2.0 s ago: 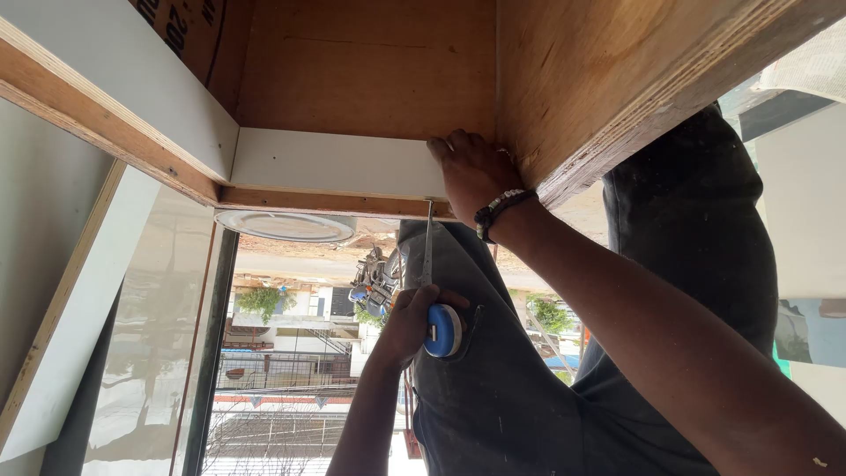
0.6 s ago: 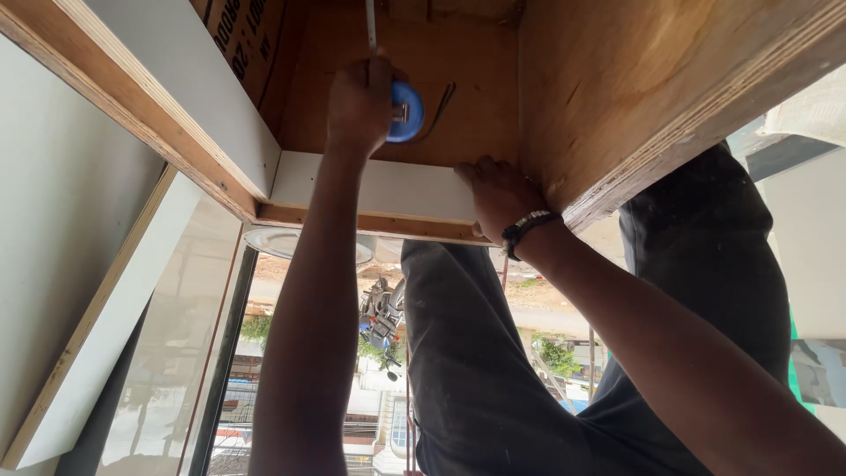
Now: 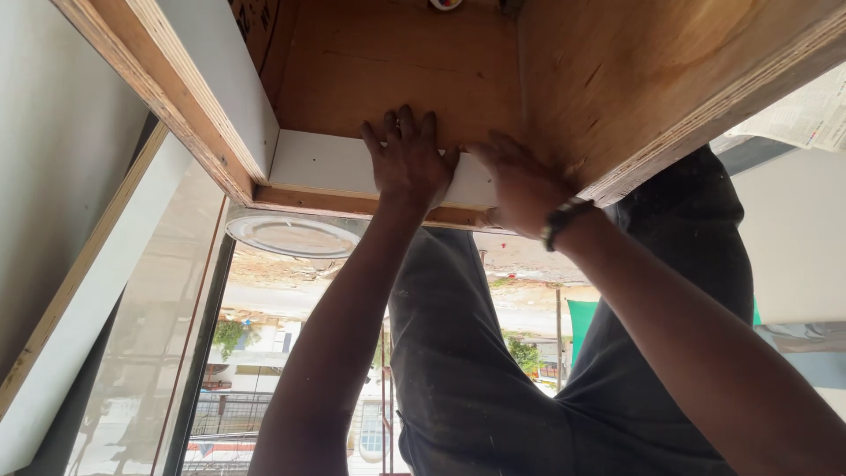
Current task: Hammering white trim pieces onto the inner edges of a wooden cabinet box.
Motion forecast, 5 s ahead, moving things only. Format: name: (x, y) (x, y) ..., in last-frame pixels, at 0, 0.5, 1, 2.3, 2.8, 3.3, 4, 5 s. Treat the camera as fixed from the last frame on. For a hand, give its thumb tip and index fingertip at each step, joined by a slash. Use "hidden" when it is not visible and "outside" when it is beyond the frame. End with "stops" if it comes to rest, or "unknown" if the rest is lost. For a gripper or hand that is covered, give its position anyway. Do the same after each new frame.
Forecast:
wooden-handled hammer: hidden hidden hidden outside hidden hidden (538, 281) (769, 253)
left hand: (457, 145)/(424, 110) (461, 145)/(431, 115) (460, 145)/(431, 116) (485, 165)/(471, 145) (467, 195)/(448, 138) (461, 204)/(448, 140) (454, 214)/(448, 158) (454, 215)/(450, 157)
right hand: (480, 212)/(473, 140) (629, 283)/(659, 248) (499, 233)/(495, 216) unknown

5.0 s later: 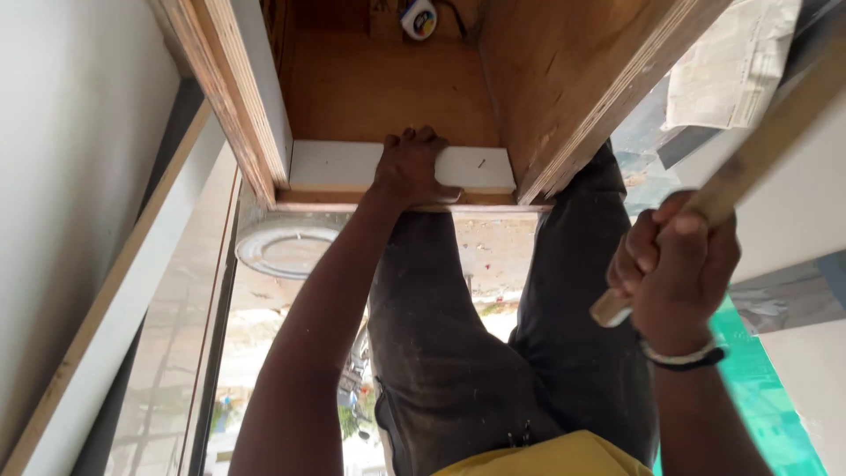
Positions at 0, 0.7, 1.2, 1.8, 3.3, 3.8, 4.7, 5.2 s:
wooden-handled hammer: (734, 178) (598, 185) (563, 209) (569, 243) (550, 167) (525, 247) (641, 214) (597, 222)
metal hammer head: hidden (601, 24) (571, 82) (531, 131) (542, 28) (506, 145) (535, 116) (554, 98)
left hand: (454, 202)/(442, 152) (451, 198)/(444, 147) (453, 195)/(443, 148) (456, 194)/(443, 145) (454, 192)/(424, 143) (454, 196)/(422, 147) (452, 196)/(425, 147) (451, 198)/(425, 156)
right hand: (626, 240)/(607, 245) (594, 227)/(577, 241) (545, 244)/(538, 255) (566, 263)/(568, 283) (530, 219)/(532, 205) (516, 267)/(516, 286) (564, 251)/(551, 264) (581, 250)/(562, 259)

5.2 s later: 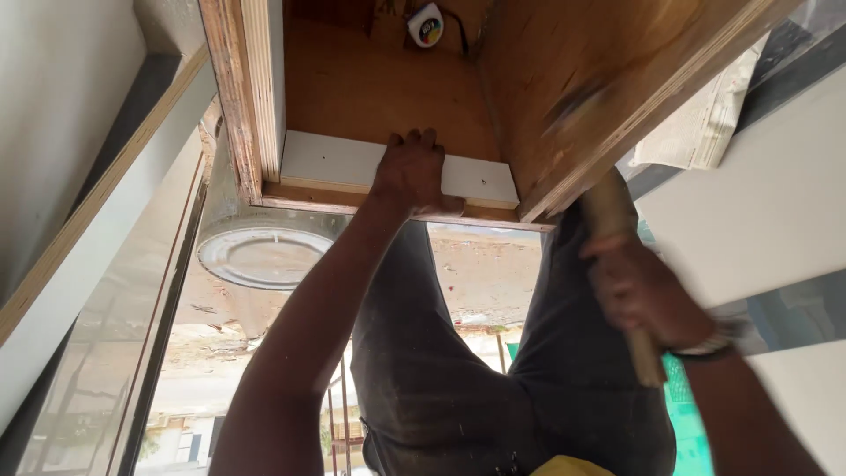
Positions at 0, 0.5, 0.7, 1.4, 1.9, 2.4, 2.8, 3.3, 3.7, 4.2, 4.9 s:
wooden-handled hammer: (613, 231) (744, 279) (544, 259) (784, 212) (665, 191) (610, 224) (717, 168) outside (619, 320) (547, 351) (509, 304)
metal hammer head: (578, 102) (523, 141) (502, 155) (567, 92) (635, 26) (542, 98) (590, 151) (638, 204) (669, 238) (586, 306) (528, 268)
left hand: (458, 199)/(431, 152) (455, 198)/(427, 148) (457, 195)/(429, 147) (457, 193)/(431, 149) (458, 224)/(434, 139) (434, 180)/(432, 153) (433, 180)/(429, 155) (429, 187)/(428, 164) (463, 196)/(481, 170) (491, 215)/(510, 194) (502, 197)/(500, 197)
right hand: (596, 260)/(574, 269) (630, 243)/(612, 262) (563, 257)/(548, 275) (687, 200)/(683, 238) (668, 199)/(647, 225) (608, 221)/(589, 219) (700, 169)/(698, 161) outside/(836, 175) (611, 330)/(600, 319) (541, 355)/(536, 345) (510, 306)/(508, 298)

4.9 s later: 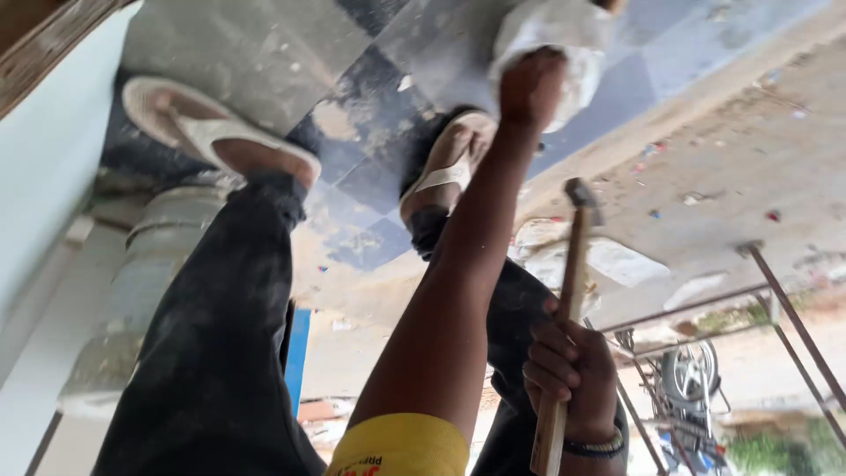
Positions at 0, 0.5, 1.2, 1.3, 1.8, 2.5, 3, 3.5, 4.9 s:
wooden-handled hammer: (566, 324) (548, 319) outside outside outside outside outside outside outside
metal hammer head: (583, 201) (556, 198) outside outside outside outside outside outside outside
left hand: (547, 77)/(549, 79) (542, 120)/(529, 135) outside outside outside outside outside outside/(8, 271) outside/(5, 274)
right hand: (576, 325)/(552, 311) (545, 322)/(526, 309) outside outside outside outside outside outside outside

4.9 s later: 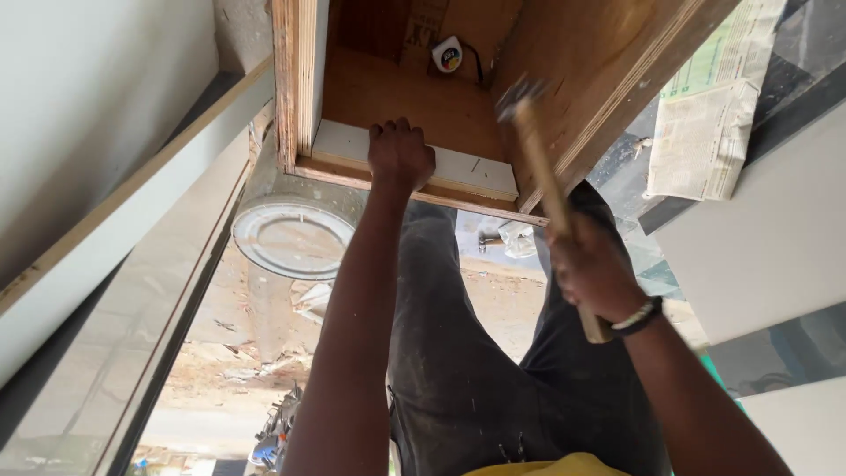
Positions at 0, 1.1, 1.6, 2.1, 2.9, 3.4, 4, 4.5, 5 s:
wooden-handled hammer: (558, 212) (680, 179) (525, 237) (535, 226) (643, 129) (637, 149) outside hidden hidden
metal hammer head: (520, 99) hidden (482, 146) (484, 134) hidden hidden hidden hidden hidden
left hand: (420, 144)/(409, 137) (416, 141)/(407, 140) (414, 141)/(406, 137) (415, 140)/(406, 133) (421, 143)/(410, 136) (424, 148)/(412, 145) (578, 100)/(544, 91) outside unknown
right hand: (556, 231)/(559, 236) (594, 219)/(594, 223) (576, 230)/(565, 236) (532, 249)/(534, 253) (619, 191)/(613, 191) (613, 187)/(606, 188) outside unknown

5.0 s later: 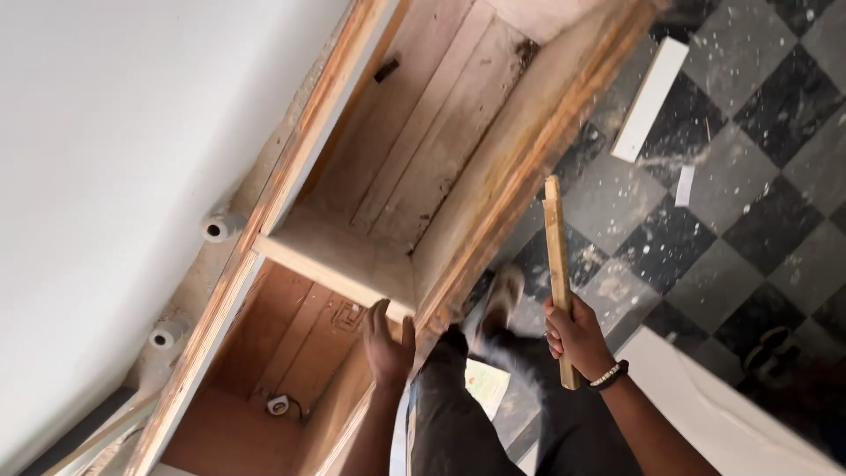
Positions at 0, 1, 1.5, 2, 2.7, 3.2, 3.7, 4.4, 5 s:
wooden-handled hammer: (559, 280) (533, 139) (616, 201) outside outside (442, 423) (387, 306) (344, 382) outside
metal hammer head: (386, 70) (415, 107) (493, 150) outside outside (465, 402) (420, 293) (323, 313) outside
left hand: (410, 316)/(389, 297) (416, 111)/(410, 106) (493, 159)/(497, 152) outside outside outside (359, 404)/(347, 404) (366, 424)/(339, 410) outside
right hand: (548, 308)/(547, 310) (557, 154)/(552, 166) (645, 204)/(629, 225) outside outside (439, 414)/(448, 411) (399, 308)/(413, 307) (321, 349)/(349, 354) outside

